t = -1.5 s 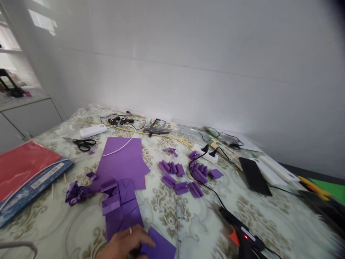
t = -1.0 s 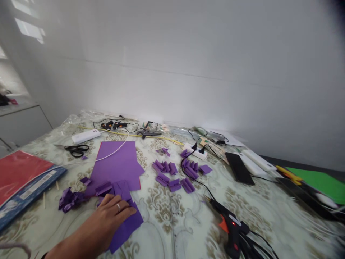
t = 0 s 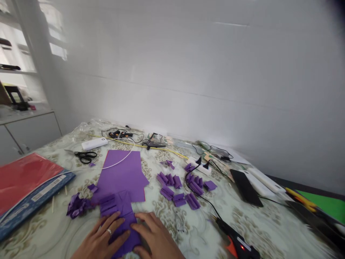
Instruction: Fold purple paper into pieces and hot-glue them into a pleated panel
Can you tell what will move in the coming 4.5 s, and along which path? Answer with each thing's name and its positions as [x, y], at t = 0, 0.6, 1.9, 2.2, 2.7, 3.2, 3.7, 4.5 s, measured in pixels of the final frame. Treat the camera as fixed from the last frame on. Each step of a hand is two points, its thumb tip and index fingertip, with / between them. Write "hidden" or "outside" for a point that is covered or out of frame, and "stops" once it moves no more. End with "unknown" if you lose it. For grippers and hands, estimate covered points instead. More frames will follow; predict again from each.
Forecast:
folded purple paper strip: [127, 236] [124, 239] [126, 236] [145, 233] [165, 232] [164, 235] [166, 237] [164, 228]
left hand: [118, 246]/[128, 234] [114, 251]/[121, 232] [114, 249]/[130, 226] [144, 253]/[147, 209] [162, 223]/[157, 198] [166, 239]/[162, 213] [163, 229]/[157, 235] [160, 229]/[159, 215]
right hand: [131, 253]/[128, 227] [131, 252]/[126, 229] [131, 252]/[134, 213] [154, 246]/[150, 214] [179, 244]/[173, 218] [173, 235]/[171, 213] [177, 228]/[171, 218] [185, 238]/[175, 210]

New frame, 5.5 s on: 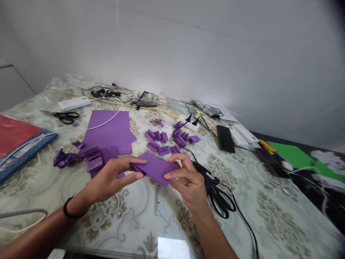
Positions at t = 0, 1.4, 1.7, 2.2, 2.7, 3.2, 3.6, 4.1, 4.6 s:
folded purple paper strip: [155, 168] [150, 164] [151, 165] [153, 169] [148, 167] [150, 164] [155, 165] [155, 167] [153, 180]
left hand: [142, 173]/[146, 163] [140, 168]/[135, 168] [137, 170]/[135, 172] [137, 171]/[131, 173] [142, 175]/[135, 169] [136, 170]/[128, 172] [133, 167]/[132, 159] [138, 173]/[142, 161] [138, 178]/[139, 180]
right hand: [165, 175]/[165, 176] [166, 174]/[165, 172] [168, 173]/[171, 177] [169, 174]/[171, 173] [165, 177]/[168, 175] [168, 176]/[171, 175] [172, 173]/[174, 173] [171, 174]/[173, 173] [166, 183]/[167, 180]

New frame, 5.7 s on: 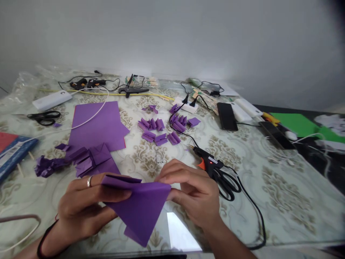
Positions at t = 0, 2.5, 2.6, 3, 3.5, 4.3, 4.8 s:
folded purple paper strip: [141, 205] [137, 209] [137, 209] [136, 202] [136, 200] [129, 216] [129, 216]
right hand: [159, 196]/[155, 185] [169, 202]/[165, 193] [169, 202]/[165, 195] [167, 196]/[167, 195] [166, 201]/[160, 198] [145, 204]/[144, 202] [147, 207]/[143, 208]

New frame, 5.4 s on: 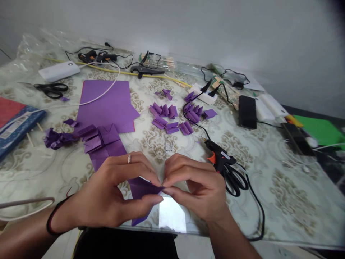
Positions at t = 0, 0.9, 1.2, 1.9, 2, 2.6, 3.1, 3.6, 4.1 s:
folded purple paper strip: [142, 191] [148, 186] [174, 177] [168, 181] [168, 181] [158, 167] [153, 152] [152, 150] [150, 152]
left hand: [160, 195]/[165, 191] [153, 181]/[160, 176] [127, 158]/[132, 122] [144, 182]/[158, 181] [143, 180]/[160, 180] [141, 177]/[141, 179] [144, 155]/[132, 160] [156, 168]/[137, 126] [150, 158]/[146, 159]
right hand: [161, 188]/[161, 189] [164, 187]/[164, 188] [212, 164]/[206, 166] [195, 185]/[187, 173] [194, 183]/[186, 172] [189, 170]/[190, 173] [172, 155]/[163, 161] [172, 154]/[164, 156] [164, 159]/[157, 157]

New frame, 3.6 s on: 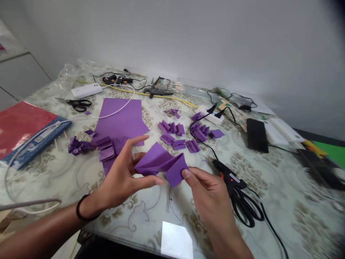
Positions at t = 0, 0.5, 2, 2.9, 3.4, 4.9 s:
folded purple paper strip: [161, 163] [159, 165] [166, 166] [168, 170] [172, 166] [169, 171]
left hand: [165, 181]/[150, 141] [160, 171]/[156, 171] [159, 171]/[148, 169] [159, 166]/[149, 171] [151, 160]/[148, 155] [156, 173]/[153, 173]
right hand: [180, 170]/[172, 170] [172, 174]/[165, 171] [171, 173]/[168, 175] [176, 172]/[180, 181] [181, 171]/[185, 179] [176, 174]/[179, 181]

